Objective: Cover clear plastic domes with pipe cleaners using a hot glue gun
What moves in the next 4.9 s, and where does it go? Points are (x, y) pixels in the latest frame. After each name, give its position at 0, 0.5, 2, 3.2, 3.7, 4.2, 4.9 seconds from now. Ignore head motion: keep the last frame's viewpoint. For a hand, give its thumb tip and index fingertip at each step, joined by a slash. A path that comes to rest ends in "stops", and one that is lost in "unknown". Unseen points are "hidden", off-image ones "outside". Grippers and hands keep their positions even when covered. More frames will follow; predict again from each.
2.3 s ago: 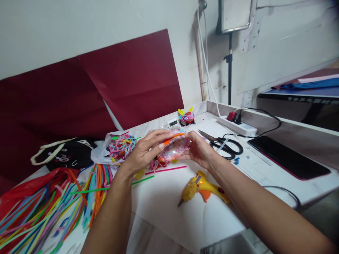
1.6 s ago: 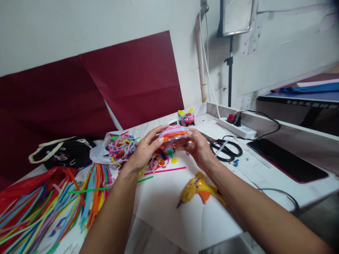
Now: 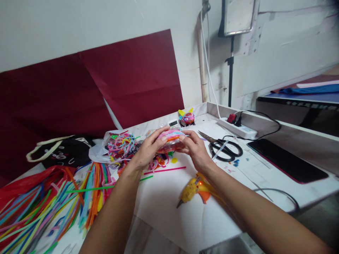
plastic dome covered in striped pipe cleaners: (172, 140) (172, 143) (170, 148) (173, 144) (173, 149) (176, 151) (142, 148)
left hand: (168, 137)/(170, 128) (171, 140)/(174, 135) (161, 138)/(168, 138) (164, 140)/(169, 135) (164, 148)/(168, 139) (167, 150)/(170, 138) (129, 149)/(136, 140)
right hand: (180, 136)/(181, 133) (177, 139)/(179, 139) (181, 141)/(179, 143) (183, 147)/(182, 144) (184, 145)/(181, 142) (188, 145)/(184, 143) (180, 148)/(178, 146)

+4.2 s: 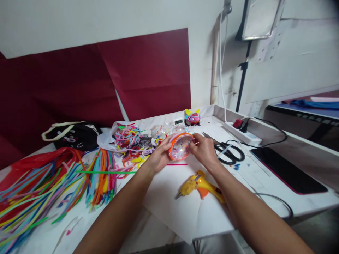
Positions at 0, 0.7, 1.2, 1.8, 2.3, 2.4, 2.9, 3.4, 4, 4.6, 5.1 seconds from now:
plastic dome covered in striped pipe cleaners: (181, 147) (150, 140) (133, 144) (132, 145) (131, 145) (130, 145) (125, 144) (134, 146) (122, 144) (129, 146) (145, 148)
white pipe cleaner: hidden hidden hidden hidden hidden hidden hidden (156, 138) (152, 145) (156, 137) (172, 134)
small pink and purple coiled pipe cleaner piece: hidden hidden hidden (157, 155) (165, 172) stops
left hand: (173, 144)/(176, 134) (138, 139)/(144, 131) (121, 144)/(127, 137) (122, 145)/(128, 139) (121, 145)/(125, 138) (119, 145)/(124, 137) (113, 145)/(119, 136) (123, 145)/(129, 139) (111, 145)/(116, 138) (120, 145)/(124, 138) (146, 154)/(142, 141)
right hand: (193, 143)/(188, 140) (185, 144)/(183, 142) (173, 158)/(169, 161) (158, 157)/(157, 160) (166, 160)/(169, 163) (168, 149)/(169, 152) (151, 153)/(151, 152) (160, 139)/(158, 139) (157, 144)/(160, 144) (154, 133)/(156, 135) (172, 138)/(173, 135)

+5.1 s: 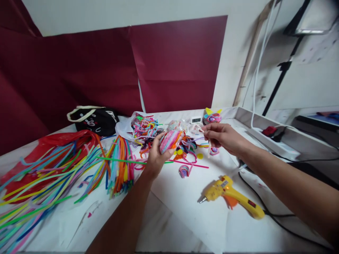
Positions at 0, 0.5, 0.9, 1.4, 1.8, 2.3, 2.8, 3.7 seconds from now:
plastic dome covered in striped pipe cleaners: (171, 142) (178, 147) (171, 146) (165, 165) (160, 183) (171, 171) (169, 154) (176, 178)
white pipe cleaner: (202, 131) (233, 150) (238, 149) (247, 148) (290, 134) outside outside (322, 202)
left hand: (173, 149)/(167, 134) (186, 161)/(179, 139) (182, 158)/(175, 138) (183, 179)/(179, 151) (176, 193)/(179, 166) (184, 181)/(184, 159) (185, 165)/(179, 143) (190, 193)/(191, 167)
right hand: (203, 136)/(202, 133) (230, 147)/(234, 147) (237, 150)/(236, 144) (245, 148)/(243, 143) (289, 138)/(290, 129) outside outside (318, 200)/(316, 187)

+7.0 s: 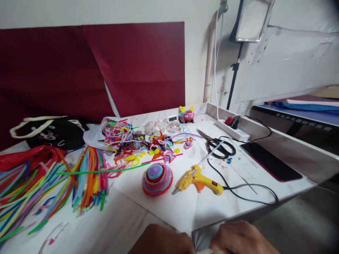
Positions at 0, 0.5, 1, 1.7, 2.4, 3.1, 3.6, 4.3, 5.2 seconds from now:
white pipe cleaner: hidden hidden (200, 223) (176, 149) (180, 150) (183, 151) (182, 151) (180, 149) (175, 131)

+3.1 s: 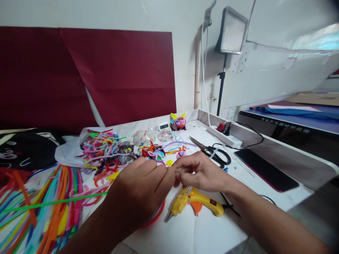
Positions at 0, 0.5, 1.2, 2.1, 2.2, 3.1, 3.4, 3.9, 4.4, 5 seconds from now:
white pipe cleaner: (175, 171) (175, 170) (173, 167) (166, 145) (167, 146) (169, 158) (170, 161) (168, 160) (170, 158) (174, 161)
left hand: (169, 175)/(170, 182) (170, 178)/(169, 183) (163, 169)/(163, 179) (135, 149)/(139, 154) (138, 149)/(140, 155) (159, 159)/(158, 162) (162, 164)/(162, 169) (159, 164)/(154, 172) (158, 163)/(154, 172) (164, 167)/(162, 173)
right hand: (182, 182)/(172, 181) (181, 176)/(174, 174) (181, 166)/(175, 166) (188, 143)/(186, 145) (186, 145)/(185, 148) (175, 160)/(174, 154) (176, 162)/(175, 163) (178, 164)/(173, 163) (180, 161)/(177, 161) (184, 159)/(180, 160)

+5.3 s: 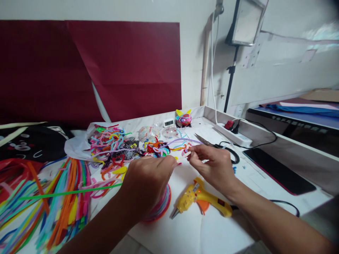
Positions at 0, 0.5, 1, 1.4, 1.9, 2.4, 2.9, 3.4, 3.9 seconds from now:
white pipe cleaner: (183, 157) (183, 158) (184, 157) (183, 158) (184, 158) (185, 157) (182, 155) (184, 179) (182, 169)
left hand: (173, 165)/(170, 171) (171, 164)/(170, 174) (170, 164)/(170, 172) (170, 166)/(170, 175) (167, 168)/(171, 178) (167, 167)/(171, 175) (171, 162)/(171, 169) (185, 169)/(184, 182) (183, 167)/(184, 176)
right hand: (193, 154)/(187, 153) (193, 154)/(188, 155) (191, 154)/(189, 155) (192, 155)/(188, 154) (196, 152)/(191, 154) (192, 153)/(190, 154) (197, 152)/(190, 150) (189, 172)/(181, 163) (189, 166)/(184, 166)

